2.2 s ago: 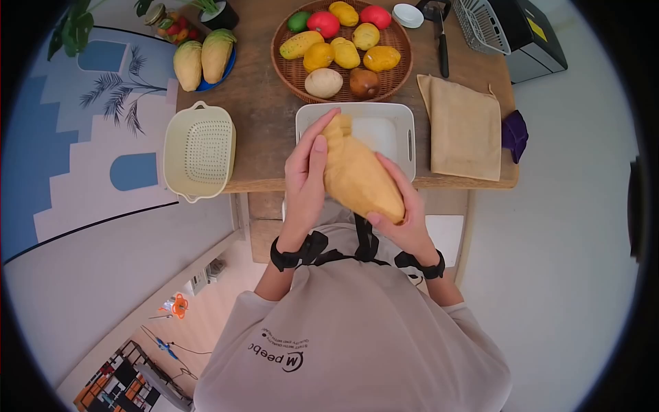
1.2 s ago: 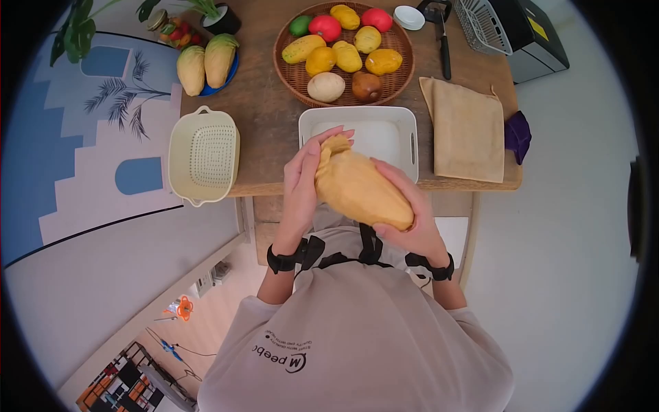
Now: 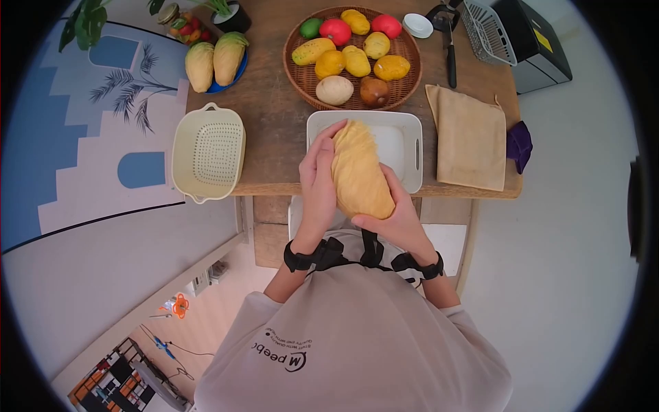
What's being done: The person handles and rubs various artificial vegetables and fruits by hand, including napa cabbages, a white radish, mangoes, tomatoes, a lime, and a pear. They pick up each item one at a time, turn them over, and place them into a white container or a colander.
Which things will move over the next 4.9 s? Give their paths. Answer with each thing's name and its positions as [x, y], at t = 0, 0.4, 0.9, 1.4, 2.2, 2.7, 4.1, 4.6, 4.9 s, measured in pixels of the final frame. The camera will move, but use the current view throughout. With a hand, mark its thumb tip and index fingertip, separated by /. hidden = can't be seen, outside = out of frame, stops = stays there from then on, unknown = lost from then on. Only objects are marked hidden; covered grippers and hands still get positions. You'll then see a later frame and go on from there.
pale yellow artificial napa cabbage: [360, 171] [380, 163] [407, 154] [406, 146] [394, 147] [369, 166] [367, 197] stops
left hand: [328, 139]/[344, 123] [341, 134]/[357, 114] [374, 153]/[370, 114] [371, 150]/[368, 110] [344, 146]/[365, 124] [337, 146]/[371, 138] [358, 203]/[356, 164] [370, 218]/[368, 175] [376, 227]/[375, 177]
right hand: [353, 217]/[367, 160] [387, 188]/[388, 158] [422, 178]/[408, 150] [433, 168]/[407, 140] [396, 176]/[407, 139] [362, 192]/[364, 158] [382, 192]/[375, 164] [365, 210]/[360, 187] [364, 219]/[360, 194]

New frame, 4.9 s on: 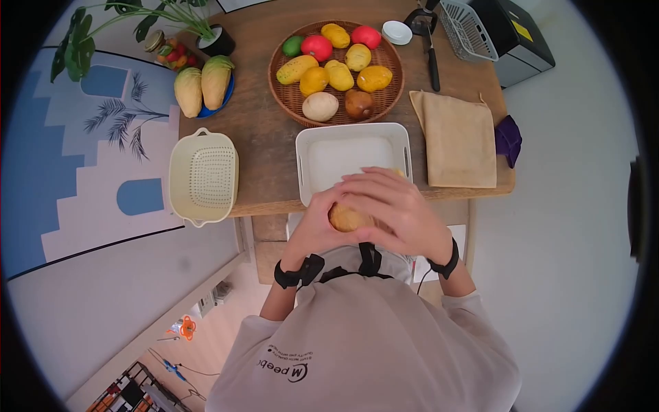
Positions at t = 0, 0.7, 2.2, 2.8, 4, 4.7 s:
pale yellow artificial napa cabbage: [358, 209] [361, 216] [352, 218] [351, 214] [355, 205] [368, 169]
left hand: [369, 238]/[364, 190] [357, 247]/[354, 186] [321, 214]/[340, 189] [314, 194]/[342, 181] [342, 188]/[350, 178] [356, 166]/[339, 128]
right hand: [355, 232]/[350, 209] [364, 247]/[353, 194] [354, 233]/[336, 185] [354, 212]/[343, 172] [370, 182]/[363, 149] [366, 181]/[391, 145]

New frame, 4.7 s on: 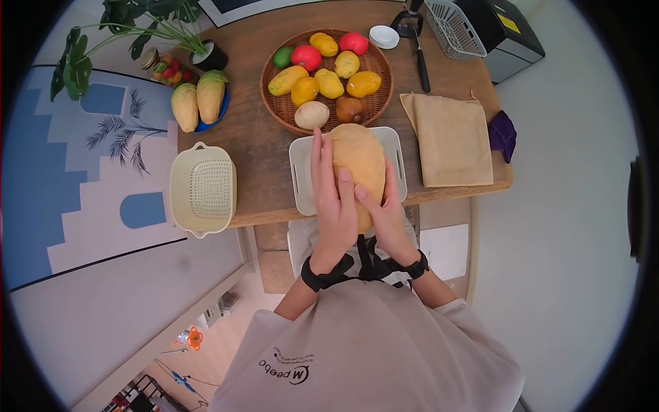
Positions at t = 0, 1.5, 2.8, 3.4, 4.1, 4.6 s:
pale yellow artificial napa cabbage: [356, 173] [363, 165] [353, 191] [352, 188] [350, 200] [347, 186]
left hand: [343, 171]/[326, 135] [329, 158]/[334, 133] [330, 162]/[337, 142] [331, 162]/[338, 143] [325, 163]/[336, 145] [305, 163]/[323, 141]
right hand: [356, 185]/[380, 148] [355, 204]/[378, 146] [365, 219]/[356, 171] [363, 220]/[355, 171] [365, 226]/[359, 179] [354, 216]/[366, 163]

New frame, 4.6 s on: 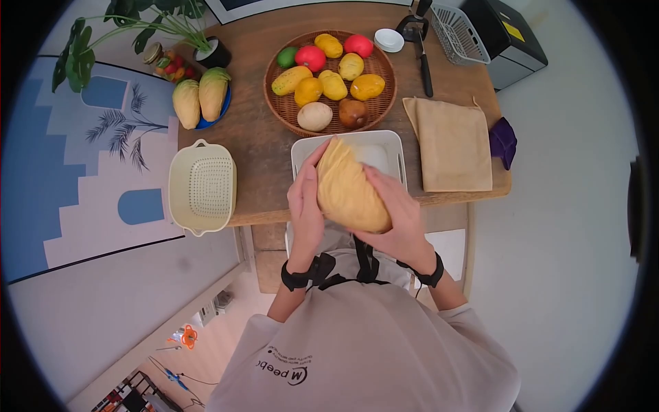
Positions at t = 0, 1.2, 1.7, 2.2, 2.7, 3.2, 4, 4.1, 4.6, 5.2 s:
pale yellow artificial napa cabbage: [350, 190] [358, 155] [351, 172] [347, 174] [339, 179] [351, 194] [373, 163] [358, 172] [342, 170] [338, 178]
left hand: [309, 165]/[327, 143] [309, 166]/[317, 137] [313, 173]/[332, 150] [314, 185]/[332, 167] [305, 183]/[329, 162] [309, 188]/[341, 171] [330, 163]/[334, 129] [316, 151]/[325, 119] [307, 178]/[335, 159] [309, 183]/[346, 160]
right hand: [356, 219]/[370, 167] [342, 194]/[394, 139] [344, 209]/[358, 162] [340, 203]/[349, 159] [349, 202]/[350, 164] [343, 206]/[341, 166] [352, 205]/[408, 144] [342, 216]/[393, 153] [341, 217]/[348, 168] [333, 234]/[330, 198]

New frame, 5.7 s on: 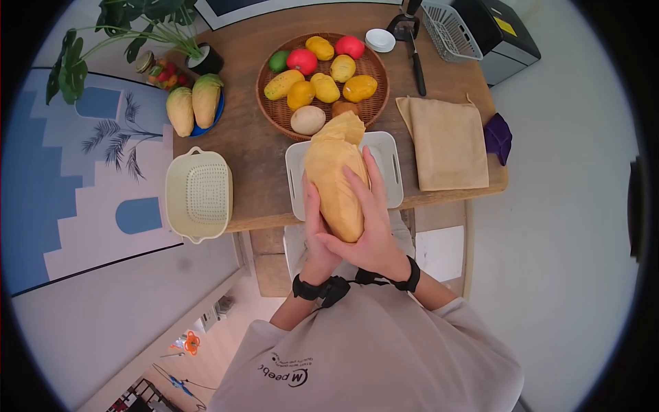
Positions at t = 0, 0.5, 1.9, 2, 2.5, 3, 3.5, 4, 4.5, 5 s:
pale yellow artificial napa cabbage: [337, 175] [334, 182] [346, 206] [347, 202] [350, 190] [346, 195] [345, 205] [350, 197] [354, 187] [343, 185]
left hand: [305, 187]/[326, 164] [296, 183]/[298, 153] [310, 166]/[335, 157] [309, 164]/[334, 156] [297, 162]/[321, 148] [298, 166]/[317, 149] [313, 167]/[324, 146] [318, 172]/[323, 144] [295, 165]/[321, 147] [298, 172]/[319, 143]
right hand: [326, 226]/[342, 171] [339, 227]/[343, 182] [357, 235]/[347, 200] [358, 232]/[349, 196] [353, 230]/[358, 184] [352, 231]/[359, 183] [353, 232]/[348, 194] [352, 230]/[349, 189] [356, 231]/[368, 177] [339, 232]/[373, 170]

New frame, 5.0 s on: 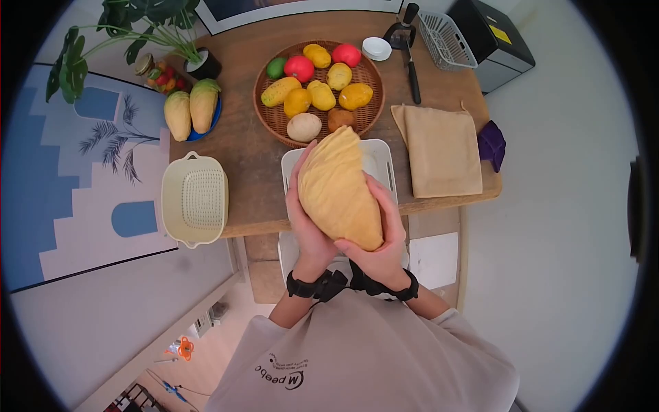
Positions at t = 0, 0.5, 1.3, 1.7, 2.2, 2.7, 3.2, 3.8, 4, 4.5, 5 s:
pale yellow artificial napa cabbage: [339, 192] [327, 180] [322, 177] [316, 181] [318, 196] [329, 192] [318, 197] [213, 193] [166, 188] [184, 196] [187, 196]
left hand: [295, 179]/[316, 150] [296, 184]/[322, 161] [305, 197]/[319, 177] [293, 192]/[316, 171] [286, 195]/[315, 167] [306, 185]/[327, 166] [291, 186]/[325, 162] [217, 192]/[196, 181] [183, 194]/[148, 186] [197, 200]/[161, 179] [192, 191]/[155, 179]
right hand: [335, 238]/[369, 177] [336, 221]/[343, 174] [322, 218]/[324, 174] [321, 223]/[325, 177] [333, 207]/[340, 158] [345, 201]/[354, 155] [328, 242]/[338, 198] [346, 223]/[346, 189] [348, 207]/[343, 182] [348, 191]/[344, 173] [342, 194]/[338, 182]

